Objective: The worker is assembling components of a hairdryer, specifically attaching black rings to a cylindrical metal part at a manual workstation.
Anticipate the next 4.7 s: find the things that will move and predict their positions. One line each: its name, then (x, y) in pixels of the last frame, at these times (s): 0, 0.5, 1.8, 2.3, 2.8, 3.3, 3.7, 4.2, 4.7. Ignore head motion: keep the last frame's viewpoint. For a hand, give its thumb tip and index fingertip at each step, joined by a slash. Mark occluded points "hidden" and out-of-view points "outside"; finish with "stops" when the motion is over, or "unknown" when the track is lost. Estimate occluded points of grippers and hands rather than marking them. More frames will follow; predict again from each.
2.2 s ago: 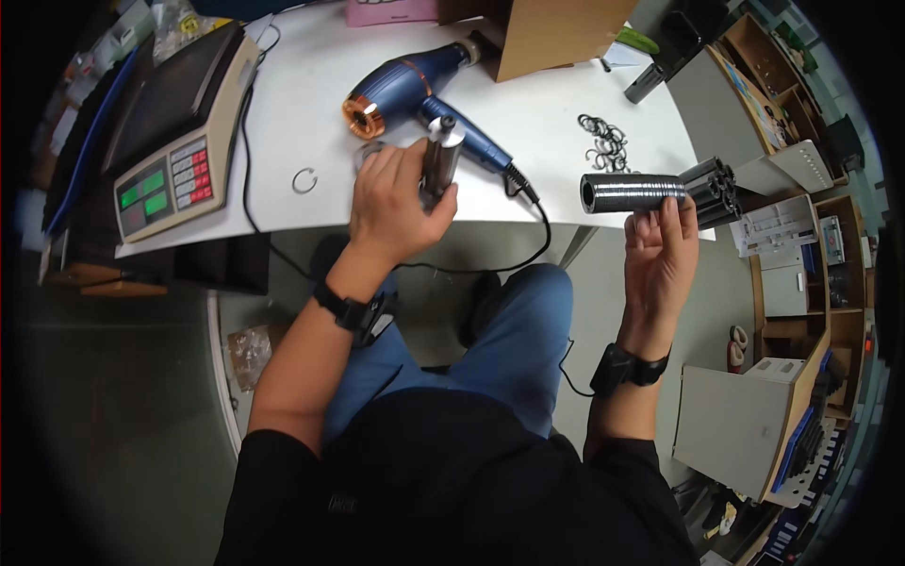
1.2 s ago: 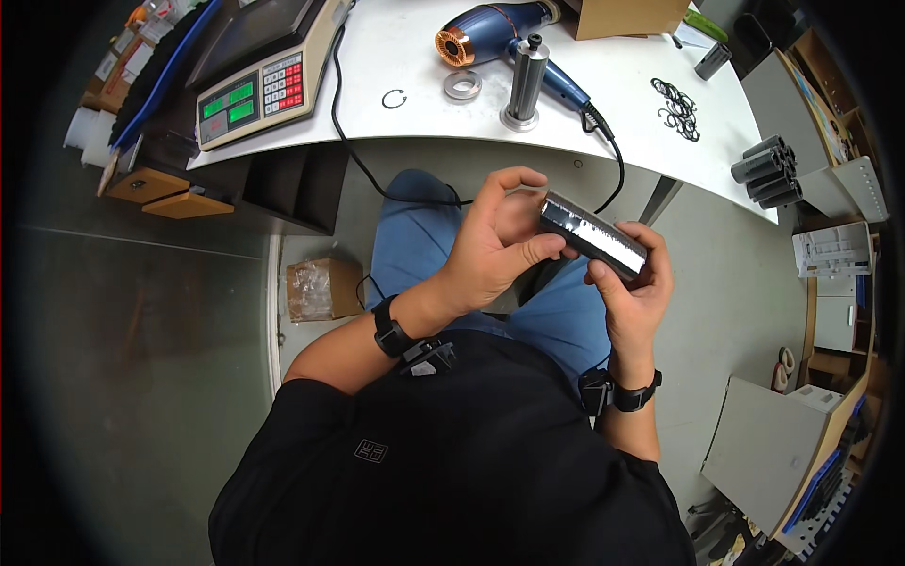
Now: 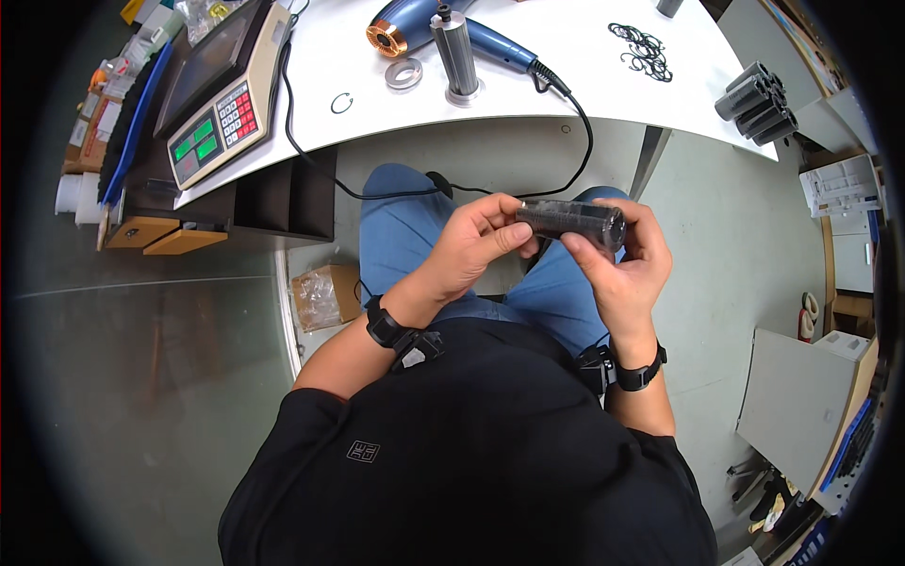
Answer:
black hollow cylindrical sleeve: (571, 224) (558, 216) (545, 197) (542, 206) (530, 219) (539, 218) (545, 224) (540, 240) (535, 256)
left hand: (525, 228)/(534, 217) (504, 214)/(512, 199) (508, 222)/(504, 190) (530, 235)/(510, 182) (522, 235)/(529, 195) (511, 234)/(498, 201) (518, 250)/(514, 219) (500, 238)/(503, 221) (494, 244)/(497, 236)
right hand: (565, 239)/(595, 204) (559, 243)/(589, 194) (576, 207)/(561, 177) (569, 198)/(528, 191) (573, 189)/(526, 191) (551, 244)/(546, 200) (557, 242)/(551, 198) (555, 253)/(546, 219) (559, 258)/(540, 240)

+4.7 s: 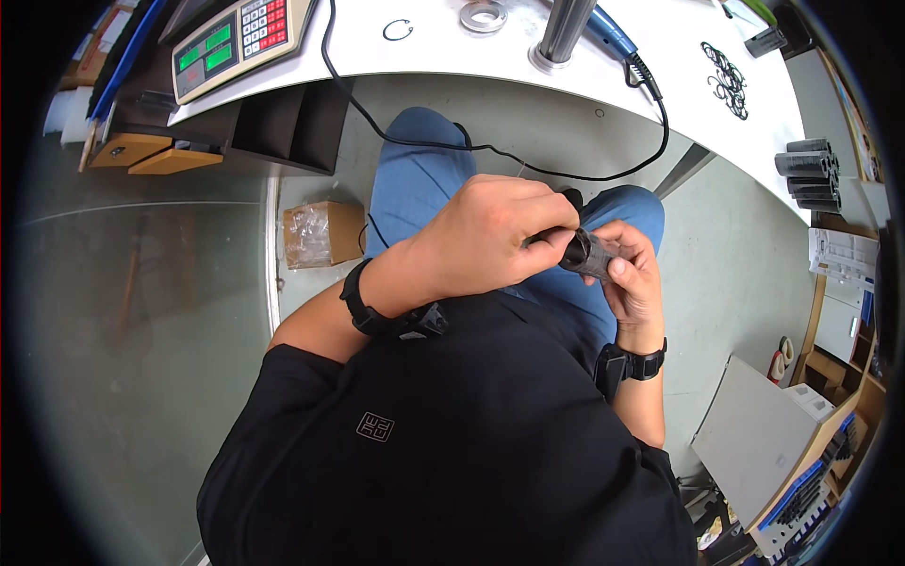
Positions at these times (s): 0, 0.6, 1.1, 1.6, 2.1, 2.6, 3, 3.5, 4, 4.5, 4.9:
black hollow cylindrical sleeve: (590, 255) (571, 253) (570, 295) (558, 307) (595, 275) (579, 266) (562, 253) (563, 249) (561, 248) (575, 240) (581, 260)
left hand: (554, 232)/(561, 227) (551, 238)/(551, 233) (553, 265)/(558, 261) (586, 241)/(585, 239) (322, 175)/(322, 178) (276, 233)/(274, 234) (354, 176)/(356, 168) (539, 249)/(547, 236) (544, 233)/(546, 227) (537, 239)/(539, 240) (530, 234)/(533, 238)
right hand: (611, 262)/(590, 236) (579, 258)/(560, 256) (584, 288)/(555, 301) (564, 317)/(543, 317) (608, 269)/(569, 262) (583, 257)/(556, 247) (551, 259)/(551, 231) (547, 254)/(558, 219) (538, 243)/(554, 205) (565, 242)/(574, 205) (588, 257)/(576, 213)

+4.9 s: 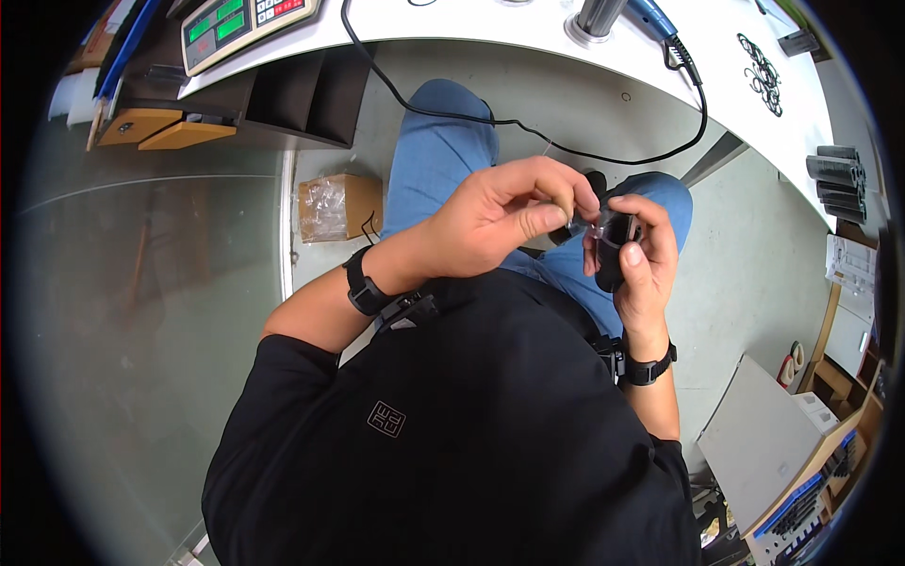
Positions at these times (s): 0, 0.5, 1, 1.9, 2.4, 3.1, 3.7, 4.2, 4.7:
black hollow cylindrical sleeve: (614, 249) (606, 247) (603, 239) (596, 255) (606, 249) (662, 246) (697, 241) (680, 248) (669, 253)
ribbed silver metal shaft: (600, 14) (600, 14) (600, 14) (600, 14) (600, 14) outside (649, 180) (620, 189) (617, 195)
small clear plastic film scrap: (584, 226) (575, 218) (585, 224) (588, 204) (569, 215) hidden hidden hidden hidden
left hand: (562, 218)/(564, 222) (560, 194)/(567, 196) (579, 245)/(569, 234) (574, 220)/(562, 224) (555, 214)/(534, 222) (610, 27)/outside (581, 186)/(592, 141) (564, 196)/(584, 156) (569, 204)/(584, 169)
right hand: (622, 246)/(610, 198) (614, 259)/(605, 203) (590, 253)/(606, 207) (595, 273)/(595, 221) (625, 244)/(606, 200) (666, 244)/(671, 207) (672, 238)/(695, 205) (656, 249)/(679, 216) (650, 255)/(671, 225)

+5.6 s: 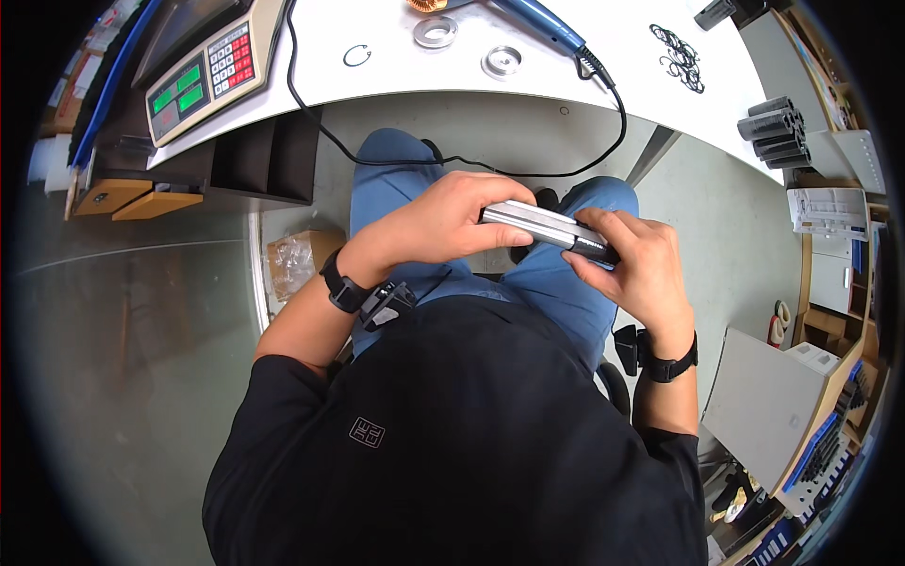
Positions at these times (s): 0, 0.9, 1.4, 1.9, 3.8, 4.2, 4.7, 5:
black hollow cylindrical sleeve: (597, 246) (575, 105) (541, 13) (523, 24) (526, 26) (537, 28) stops
ribbed silver metal shaft: (534, 224) (522, 101) (534, 1) (519, 7) outside outside stops
left hand: (528, 244)/(528, 213) (532, 124)/(535, 92) (530, 59)/(510, 38) (529, 70)/(505, 48) (487, 21)/(489, 20) (527, 59)/(521, 38) (520, 59)/(510, 53) (515, 57)/(509, 57)
right hand: (577, 253)/(587, 219) (564, 125)/(553, 82) outside outside outside (538, 0)/outside (532, 0)/outside outside

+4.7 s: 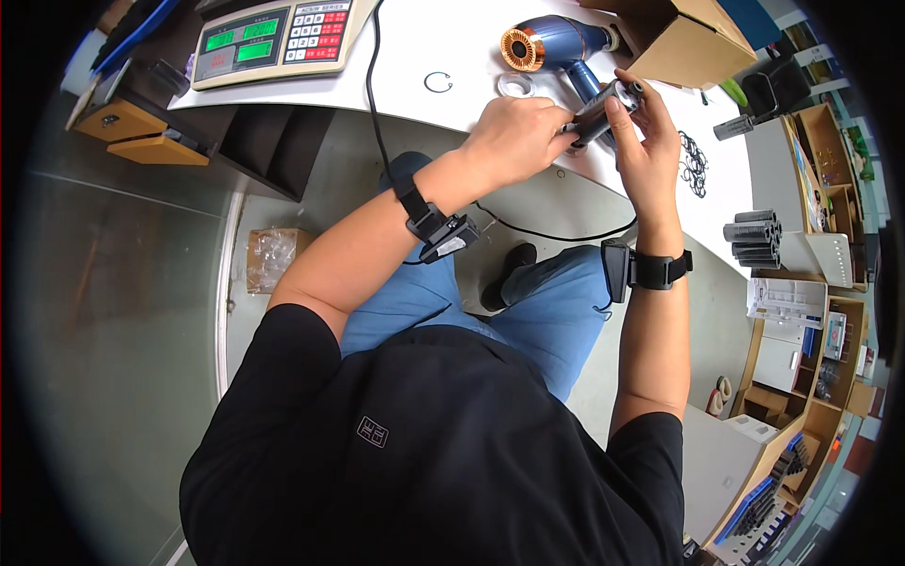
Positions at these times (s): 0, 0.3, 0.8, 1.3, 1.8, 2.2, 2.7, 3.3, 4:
left hand: (572, 139)/(564, 130) (569, 136)/(565, 134) (562, 82)/(555, 81) (556, 86)/(553, 87) (588, 52)/(581, 55) (564, 84)/(581, 72) (556, 95)/(561, 98) (574, 56)/(582, 57) (575, 94)/(570, 84)
right hand: (608, 99)/(618, 76) (606, 96)/(618, 75) (607, 96)/(604, 74) (618, 92)/(611, 68) (605, 104)/(610, 74) (604, 102)/(604, 68) (607, 89)/(607, 70) (609, 87)/(596, 68) (604, 82)/(607, 66)

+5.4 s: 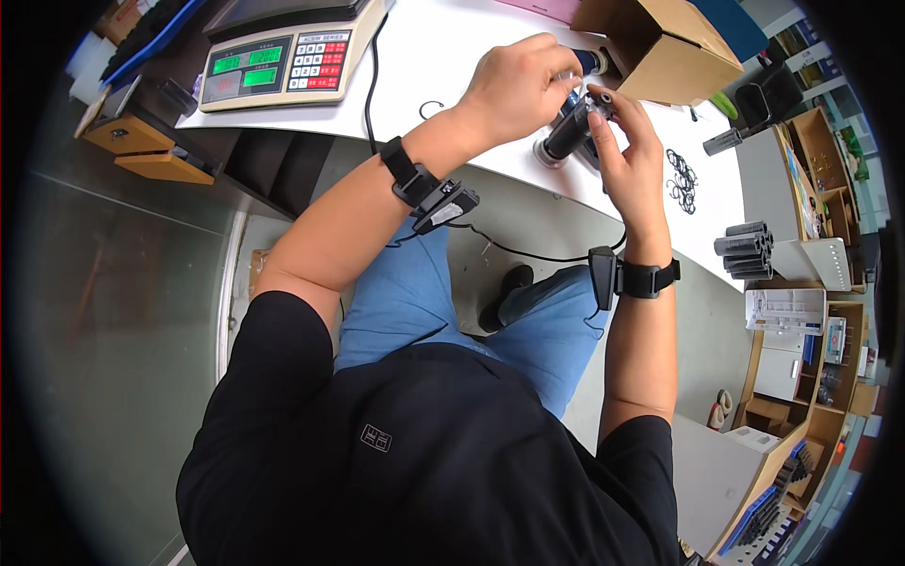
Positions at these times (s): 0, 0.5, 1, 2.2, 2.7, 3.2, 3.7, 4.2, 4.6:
black hollow cylindrical sleeve: (570, 132) (574, 140) (576, 129) (571, 130) (574, 126) (574, 131) (573, 133) (572, 138) (602, 146)
clear plastic film strip: (578, 86) (579, 101) (572, 76) (580, 42) (594, 37) (603, 22) (611, 28) (572, 10) (327, 147)
left hand: (574, 94)/(573, 88) (577, 117)/(578, 105) (584, 77)/(587, 71) (590, 26)/(578, 19) outside outside outside outside (329, 117)/(337, 103)
right hand: (593, 113)/(597, 93) (601, 108)/(598, 85) (601, 108)/(592, 88) (599, 100)/(598, 78) (596, 111)/(592, 90) (585, 105)/(598, 90) (582, 110)/(594, 92) (574, 124)/(599, 105) (605, 256)/(620, 252)

